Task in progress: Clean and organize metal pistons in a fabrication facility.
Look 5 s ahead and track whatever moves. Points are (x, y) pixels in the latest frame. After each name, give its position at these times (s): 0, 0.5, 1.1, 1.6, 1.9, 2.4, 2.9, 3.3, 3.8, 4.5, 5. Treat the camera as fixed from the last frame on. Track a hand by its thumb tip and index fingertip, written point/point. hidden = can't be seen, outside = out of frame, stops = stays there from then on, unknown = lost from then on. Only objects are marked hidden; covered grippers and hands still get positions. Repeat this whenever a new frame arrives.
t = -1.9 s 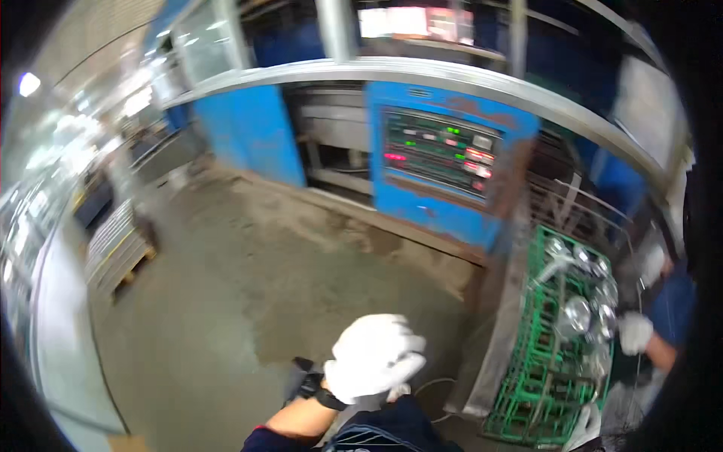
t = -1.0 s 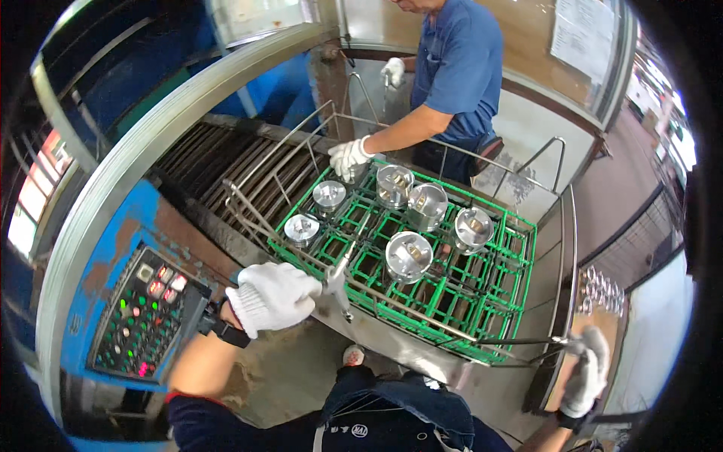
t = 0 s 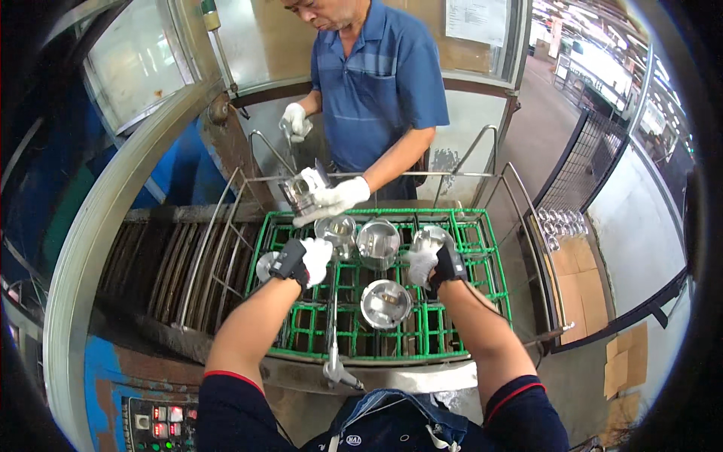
shiny metal piston: (336, 234) (325, 231) (310, 266) (206, 304) (289, 416) (565, 399) (563, 345) (569, 280) (575, 235) (558, 241) (552, 244)
shiny metal piston: (430, 242) (412, 257) (414, 267) (477, 246) (634, 298) (609, 396) (602, 365) (608, 299) (606, 276) (593, 281) (584, 241)
shiny metal piston: (385, 304) (385, 304) (380, 303) (414, 304) (597, 395) (578, 414) (579, 375) (589, 298) (589, 273) (579, 281) (573, 240)
left hand: (319, 264)/(325, 252) (334, 251)/(334, 247) (317, 259)/(311, 252) (224, 356)/(199, 349) (285, 442)/(247, 408) (548, 420)/(554, 388) (560, 351)/(555, 343) (571, 288)/(561, 287) (577, 248)/(571, 247) (556, 250)/(556, 250) (549, 252)/(549, 251)
right hand: (412, 261)/(413, 254) (388, 289)/(404, 277) (391, 274)/(392, 279) (410, 288)/(428, 265) (585, 351)/(604, 303) (575, 411)/(578, 398) (576, 377)/(575, 370) (588, 304)/(589, 302) (589, 281)/(590, 280) (581, 288)/(583, 290) (573, 251)/(575, 246)

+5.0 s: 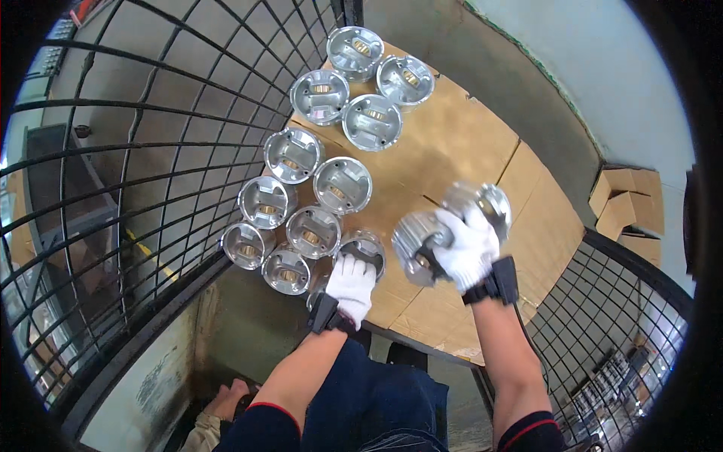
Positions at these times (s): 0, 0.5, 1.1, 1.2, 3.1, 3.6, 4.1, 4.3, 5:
shiny metal piston: (479, 211) (428, 158) (429, 148) stops
shiny metal piston: (421, 247) (397, 212) (404, 194) stops
left hand: (367, 282)/(367, 269) (382, 401)/(374, 384) (351, 446)/(328, 434) outside/(328, 447) outside outside outside outside unknown
right hand: (443, 243)/(443, 216) (403, 190)/(399, 168) (440, 380)/(441, 349) (455, 368)/(456, 335) outside outside outside outside outside

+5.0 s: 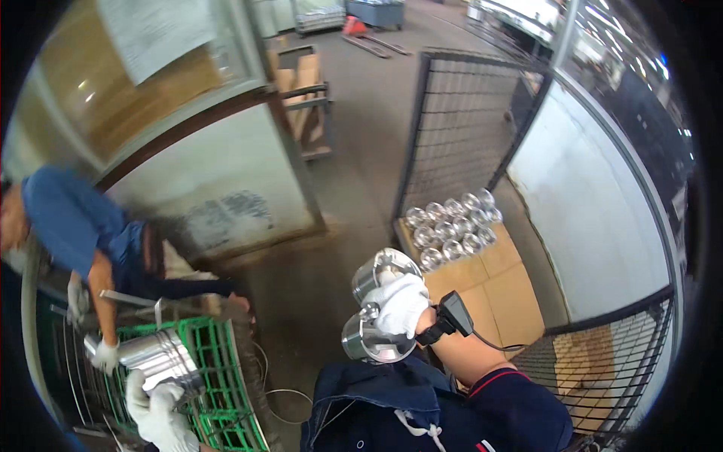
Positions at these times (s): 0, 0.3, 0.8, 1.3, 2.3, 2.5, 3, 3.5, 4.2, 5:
shiny metal piston: (160, 362) (357, 281) (440, 285) (438, 282) (439, 279) (439, 279) (439, 279) hidden hidden hidden
shiny metal piston: (374, 337) (462, 315) (486, 328) (471, 297) (458, 271) (458, 271) (458, 271) hidden hidden hidden
shiny metal piston: (385, 277) (487, 286) (511, 314) (493, 288) (476, 263) (476, 263) (476, 263) hidden hidden hidden
metal air blow gun with hose: (127, 450) (127, 450) (127, 450) (127, 450) (127, 450) (127, 450) (127, 450) (127, 450) (127, 450) (101, 422)
left hand: (158, 387)/(137, 365) (355, 299)/(345, 290) (439, 301)/(441, 301) (431, 297)/(431, 298) (426, 304)/(428, 300) (411, 318)/(409, 313) (374, 431)/(369, 433) outside outside outside
right hand: (376, 312)/(376, 307) (471, 305)/(470, 302) (494, 326)/(495, 321) (479, 301)/(482, 295) (458, 287)/(467, 279) (450, 332)/(463, 333) (471, 321)/(479, 306) (379, 376)/(369, 352) outside (107, 436)/(93, 423)

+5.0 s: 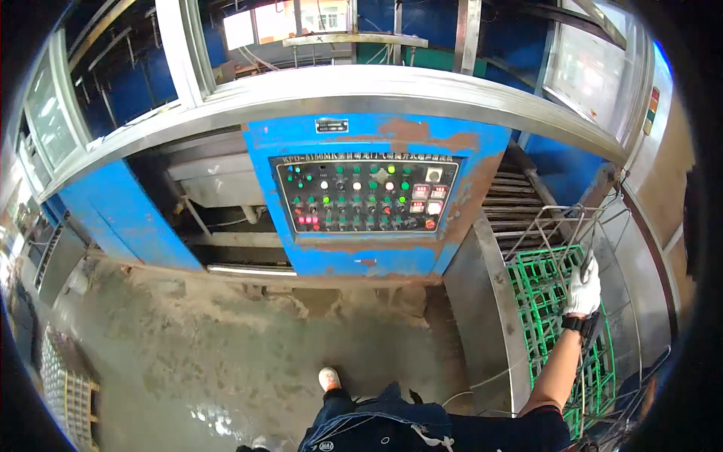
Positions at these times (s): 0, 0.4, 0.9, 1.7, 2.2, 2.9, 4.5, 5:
metal air blow gun with hose: (587, 266) (499, 94) (417, 64) (396, 64) stops
left hand: (284, 435)/(282, 426) (292, 315)/(291, 313) (319, 285)/(316, 282) (311, 220)/(314, 213) (313, 221)/(318, 220) (322, 226)/(320, 227) stops
right hand: (576, 268)/(591, 253) (505, 120)/(509, 86) (427, 72)/(426, 60) (364, 217)/(359, 223) (343, 221)/(341, 219) (323, 206)/(319, 208) (320, 219)/(317, 214) (323, 224)/(319, 219)

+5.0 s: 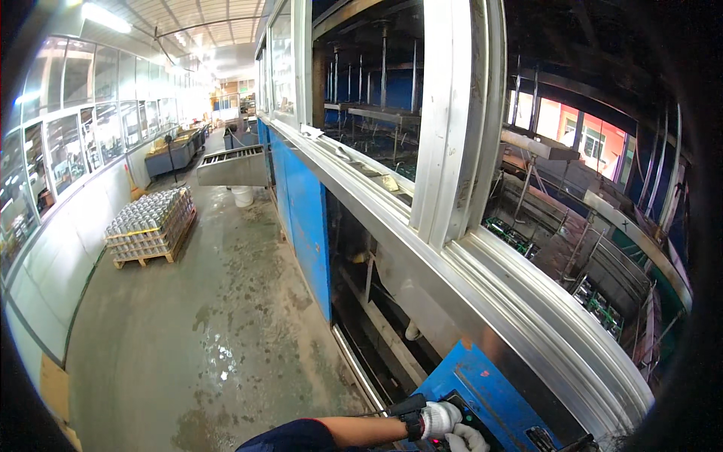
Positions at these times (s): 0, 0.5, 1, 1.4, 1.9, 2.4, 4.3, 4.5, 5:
left hand: (446, 432)/(445, 428) (447, 434)/(443, 429) (447, 435)/(444, 431) (446, 436)/(444, 432) (449, 430)/(447, 427) (463, 417)/(454, 415) (459, 415)/(464, 419) (461, 415)/(465, 418) (465, 416)/(466, 417)
right hand: (449, 440)/(454, 431) (453, 439)/(457, 433) (449, 437)/(455, 429) (451, 437)/(456, 428) (464, 424)/(476, 424) (461, 417)/(471, 416) (610, 410)/(643, 375) unknown

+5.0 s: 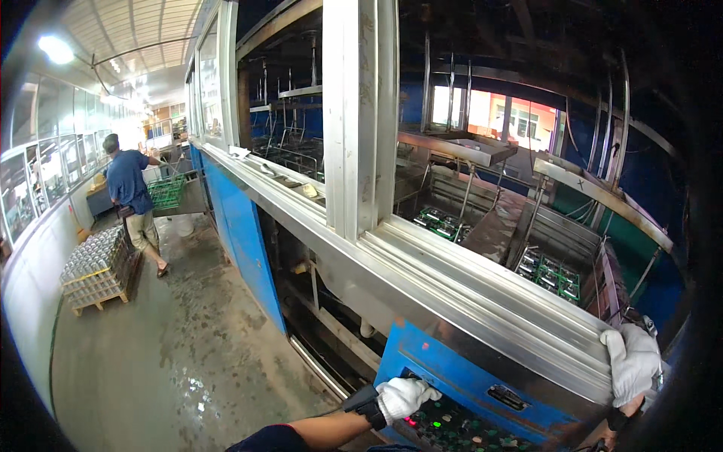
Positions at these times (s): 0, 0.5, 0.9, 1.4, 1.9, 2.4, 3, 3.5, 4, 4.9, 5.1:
left hand: (431, 394)/(433, 395) (427, 387)/(436, 391) (418, 392)/(416, 396) (411, 393)/(414, 397) (417, 396)/(417, 396) (418, 393)/(423, 396) (422, 395)/(424, 396) (426, 395)/(434, 396) (429, 394)/(432, 397) (432, 395)/(437, 402) (433, 392)/(433, 408)

